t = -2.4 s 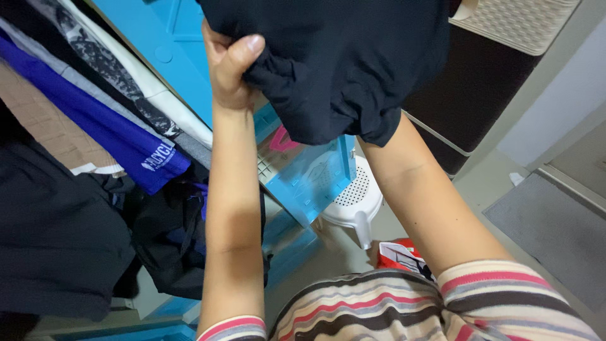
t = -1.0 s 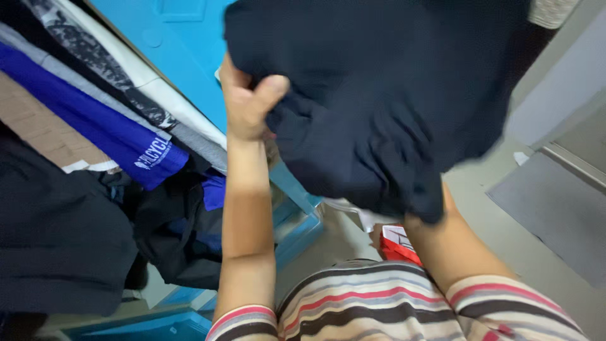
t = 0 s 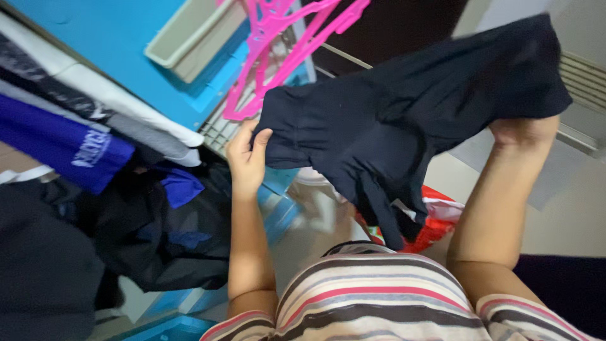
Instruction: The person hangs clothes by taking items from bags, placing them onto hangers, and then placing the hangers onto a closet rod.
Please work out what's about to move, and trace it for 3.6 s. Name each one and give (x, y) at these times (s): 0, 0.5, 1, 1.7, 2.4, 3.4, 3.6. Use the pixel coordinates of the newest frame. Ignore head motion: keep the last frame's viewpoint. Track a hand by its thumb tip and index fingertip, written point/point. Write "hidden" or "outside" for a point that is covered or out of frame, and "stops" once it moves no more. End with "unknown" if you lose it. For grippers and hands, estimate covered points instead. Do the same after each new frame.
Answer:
black bib shorts with straps: (398, 123) (422, 116) (445, 177) (379, 196) (383, 185) (370, 140) (367, 135)
left hand: (267, 129)/(264, 124) (328, 121)/(334, 101) (387, 157)/(402, 146) (410, 159)/(427, 125) (359, 164)/(352, 133) (347, 105)/(343, 97) (295, 72)/(289, 63)
right hand: (528, 57)/(512, 39) (422, 98)/(410, 90) (467, 150)/(444, 148) (420, 154)/(399, 174) (431, 103)/(422, 96) (497, 71)/(489, 47) (468, 85)/(460, 57)

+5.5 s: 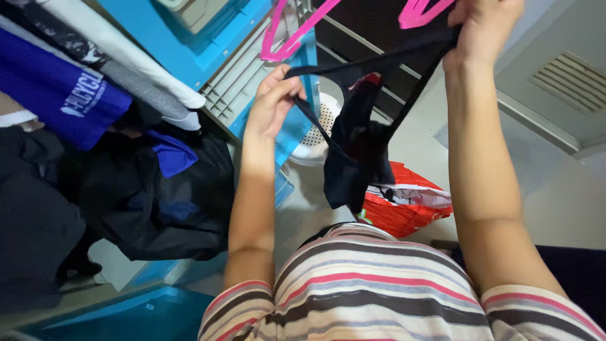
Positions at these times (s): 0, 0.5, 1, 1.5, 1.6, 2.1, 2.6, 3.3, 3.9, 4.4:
black bib shorts with straps: (358, 142) (363, 160) (334, 141) (332, 155) (341, 167) (373, 178) (361, 157) (392, 157) (393, 125) (390, 107)
pink plastic hanger: (423, 11) (431, 58) (363, 64) (375, 78) (370, 77) (364, 97) (372, 98) (406, 54) (512, 30) outside
left hand: (292, 79)/(292, 79) (303, 46)/(306, 66) (284, 51)/(287, 57) (292, 73)/(286, 67) (307, 66)/(294, 54) (319, 85)/(319, 75) (333, 100)/(331, 89) (302, 101)/(282, 79) (331, 178)/(306, 164) (313, 138)/(312, 137)
right hand: outside (434, 63)/(436, 66) (421, 98)/(431, 93) (421, 100)/(435, 91) (414, 103)/(433, 98) (470, 113)/(469, 103) (435, 118)/(453, 95) (487, 58)/(500, 59) (506, 89)/(507, 76) (558, 91)/(563, 69)

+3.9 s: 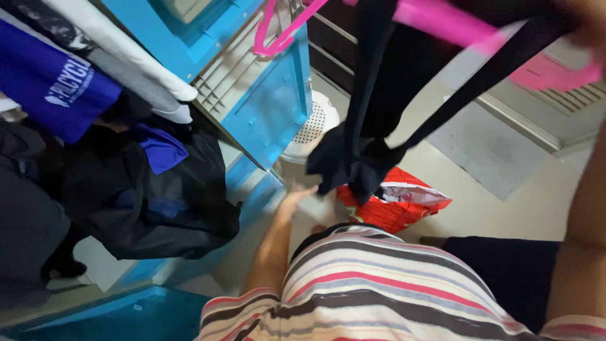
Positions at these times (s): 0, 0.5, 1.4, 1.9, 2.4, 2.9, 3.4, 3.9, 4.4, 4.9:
black bib shorts with straps: (369, 133) (372, 109) (397, 176) outside outside outside outside outside outside outside
pink plastic hanger: (473, 33) outside (518, 39) (302, 170) outside hidden outside outside outside hidden
black fabric bag: (151, 199) (151, 199) (151, 199) (151, 199) (151, 199) (151, 199) (151, 199) (151, 199) (151, 199) (122, 310)
royal blue cloth with red stripe: (163, 150) (163, 150) (163, 150) (163, 150) (163, 150) (163, 150) (163, 150) (163, 150) (94, 188) (142, 212)
left hand: (318, 186)/(293, 174) (297, 147)/(296, 146) (319, 204)/(324, 200) (193, 328)/(163, 320) outside outside (61, 211)/(29, 212) (57, 255)/(53, 252) (68, 247)/(36, 236) (99, 253)/(82, 241)
right hand: (476, 90)/(476, 76) (526, 87)/(529, 66) (554, 69)/(558, 37) (424, 206)/(369, 159) outside unknown

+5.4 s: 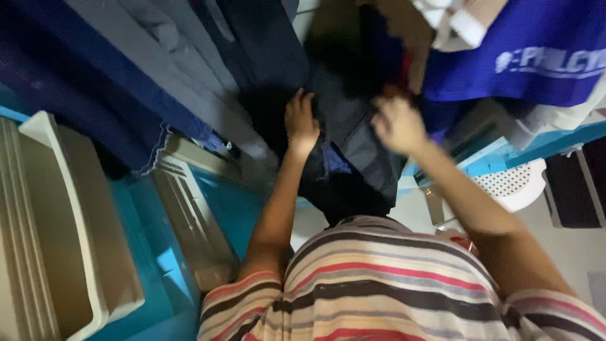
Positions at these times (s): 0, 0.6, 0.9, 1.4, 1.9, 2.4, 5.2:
black fabric bag: (350, 156) (343, 162) (354, 170) (355, 182) stops
navy blue garment: (334, 161) (334, 161) (334, 161) (364, 123) (469, 115) outside outside
left hand: (314, 119)/(311, 96) (301, 129)/(288, 117) (313, 112)/(307, 104) (346, 115)/(337, 95) (331, 45)/(364, 45) (454, 119)/(460, 95) unknown
right hand: (377, 127)/(380, 112) (392, 103)/(393, 93) (418, 125)/(399, 84) (379, 135)/(385, 93) (401, 153)/(395, 125) (500, 161)/(500, 134) outside

